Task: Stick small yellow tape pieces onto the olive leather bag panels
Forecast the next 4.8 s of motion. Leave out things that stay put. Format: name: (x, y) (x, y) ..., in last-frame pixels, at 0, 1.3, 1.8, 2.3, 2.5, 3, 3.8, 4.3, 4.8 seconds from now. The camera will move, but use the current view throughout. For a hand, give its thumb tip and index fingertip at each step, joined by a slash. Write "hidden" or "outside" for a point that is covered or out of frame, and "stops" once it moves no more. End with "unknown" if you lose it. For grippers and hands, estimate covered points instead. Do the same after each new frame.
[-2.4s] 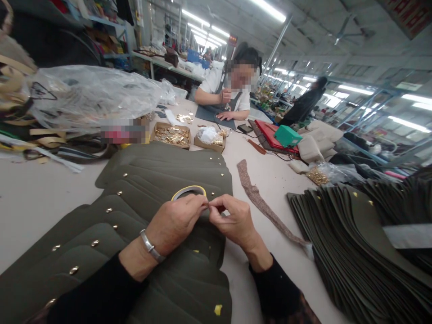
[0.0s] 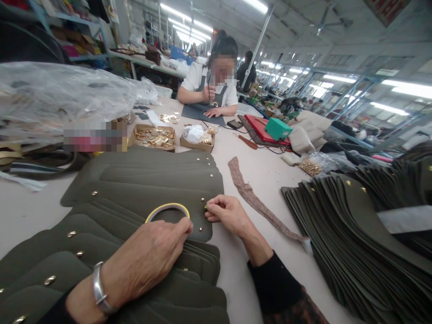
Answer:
yellow tape roll: (168, 219) (169, 221) (169, 215) (170, 220) (171, 219) (170, 217) (167, 215) (163, 207) (166, 210)
small yellow tape piece: (206, 208) hidden hidden (199, 240) stops
left hand: (182, 236)/(187, 239) (178, 239)/(186, 239) (182, 233)/(190, 234) (183, 227)/(196, 201) (184, 228)/(195, 200) (185, 225)/(194, 206) (183, 221)/(186, 223) (181, 220)/(184, 223) (178, 226)/(185, 230)
right hand: (205, 208)/(207, 210) (206, 233)/(199, 239) (203, 230)/(204, 240) (205, 222)/(197, 215) (199, 226)/(191, 220) (199, 223)/(195, 229) (199, 220)/(191, 225) (205, 206)/(204, 209) (205, 208)/(202, 212)

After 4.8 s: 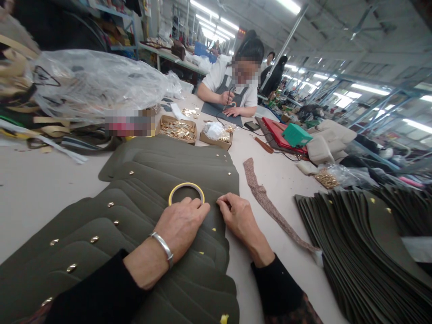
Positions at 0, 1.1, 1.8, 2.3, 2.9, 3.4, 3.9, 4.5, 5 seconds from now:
yellow tape roll: (186, 197) (185, 197) (195, 197) (191, 196) (195, 197) (192, 194) (192, 194) (205, 196) (204, 196)
small yellow tape piece: (217, 202) hidden hidden hidden (216, 218) (216, 218) (216, 218) hidden hidden
small yellow tape piece: hidden hidden hidden hidden (233, 204) hidden hidden (229, 223) (228, 223)
left hand: (196, 214)/(202, 218) (201, 206)/(203, 208) (209, 210)/(218, 190) (207, 208)/(208, 213) (211, 212)/(211, 215) (205, 211)/(207, 215) (205, 209)/(207, 213) (218, 208)/(220, 211) (218, 210)/(225, 192)
right hand: (221, 202)/(218, 205) (221, 213)/(216, 216) (220, 209)/(211, 210) (220, 208)/(213, 209) (233, 201)/(233, 204) (232, 206)/(229, 209) (235, 208)/(229, 209) (232, 218)/(229, 221) (227, 209)/(221, 211)

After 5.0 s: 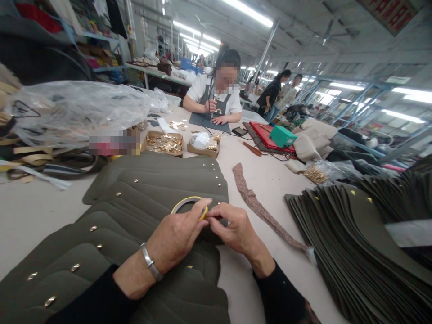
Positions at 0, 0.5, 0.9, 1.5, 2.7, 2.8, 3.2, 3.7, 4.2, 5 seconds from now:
yellow tape roll: (189, 209) (186, 204) (186, 207) (186, 208) (194, 201) (195, 200) (192, 208) stops
small yellow tape piece: hidden hidden (220, 205) hidden hidden hidden (215, 231) stops
left hand: (204, 221)/(210, 202) (202, 219)/(204, 227) (194, 224)/(200, 228) (194, 224)/(199, 229) unknown
right hand: (213, 219)/(206, 221) (213, 215)/(211, 217) (222, 205)/(222, 210) (221, 204)/(221, 199) (215, 222)/(215, 222) (216, 229)/(215, 230) (215, 214)/(209, 209) (213, 216)/(207, 215) (216, 218)/(210, 222) (225, 215)/(224, 220)

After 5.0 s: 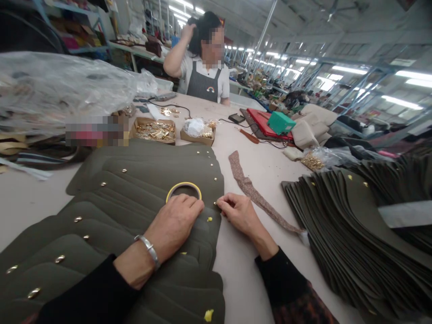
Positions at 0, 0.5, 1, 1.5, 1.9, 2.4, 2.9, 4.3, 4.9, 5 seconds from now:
yellow tape roll: (184, 196) (182, 198) (182, 198) (184, 195) (194, 188) (195, 191) (191, 188) (189, 191) (184, 182) (187, 182)
small yellow tape piece: (216, 203) (215, 204) (215, 205) (214, 208) (213, 211) hidden hidden (214, 212) hidden hidden
small yellow tape piece: hidden hidden hidden hidden hidden hidden (213, 187) hidden hidden (211, 208)
left hand: (197, 213)/(198, 217) (196, 213)/(198, 216) (196, 212)/(198, 214) (201, 204)/(202, 209) (208, 198)/(215, 188) (208, 202)/(215, 189) (207, 196)/(207, 202) (201, 204)/(203, 207) (198, 195)/(203, 190) (199, 194)/(205, 188)
right hand: (219, 203)/(218, 208) (217, 207)/(214, 211) (219, 203)/(217, 202) (216, 204)/(214, 207) (217, 205)/(213, 207) (217, 199)/(212, 202) (215, 193)/(214, 196) (217, 187)/(213, 189) (215, 208)/(214, 211) (214, 202)/(212, 204)

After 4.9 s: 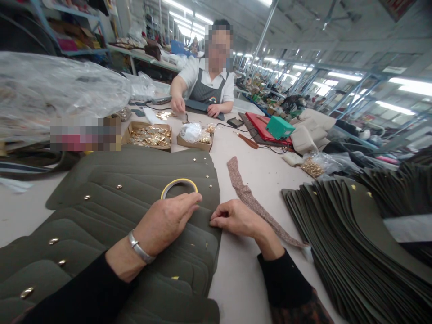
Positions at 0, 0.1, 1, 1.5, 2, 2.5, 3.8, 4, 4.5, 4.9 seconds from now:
yellow tape roll: (180, 193) (183, 193) (182, 196) (184, 195) (182, 196) (183, 196) (188, 195) (184, 196) stops
small yellow tape piece: hidden hidden hidden (215, 203) (213, 209) (210, 215) (210, 234) stops
left hand: (195, 207)/(201, 201) (196, 207)/(202, 199) (198, 205)/(199, 211) (198, 210)/(200, 214) (197, 212)/(199, 215) (198, 212)/(199, 214) (200, 210)/(207, 197) (198, 208)/(201, 211) (196, 210)/(199, 213) (196, 211)/(199, 214)
right hand: (213, 220)/(212, 224) (213, 214)/(210, 216) (210, 205)/(206, 208) (216, 202)/(216, 204) (213, 215)/(211, 219) (216, 215)/(211, 217) (213, 207)/(206, 213) (212, 208)/(207, 213) (217, 196)/(216, 200) (214, 199)/(210, 200)

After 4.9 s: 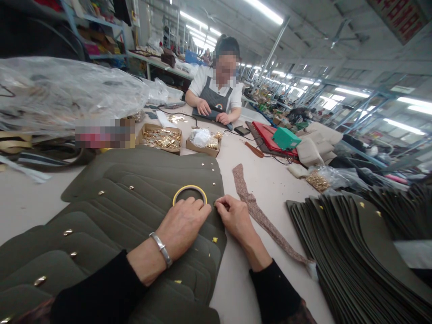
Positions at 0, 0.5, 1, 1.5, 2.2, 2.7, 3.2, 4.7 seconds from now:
small yellow tape piece: hidden hidden hidden hidden (212, 206) (215, 212) hidden (213, 223)
left hand: (201, 215)/(204, 218) (205, 214)/(207, 218) (202, 206)/(203, 210) (206, 211)/(215, 193) (208, 209)/(207, 214) (200, 211)/(202, 216) (201, 212)/(202, 217) (206, 208)/(213, 190)
right hand: (219, 204)/(215, 205) (220, 207)/(215, 208) (217, 223)/(214, 231) (216, 211)/(210, 206) (216, 207)/(214, 211) (217, 210)/(217, 214) (216, 217)/(211, 220) (216, 209)/(209, 204)

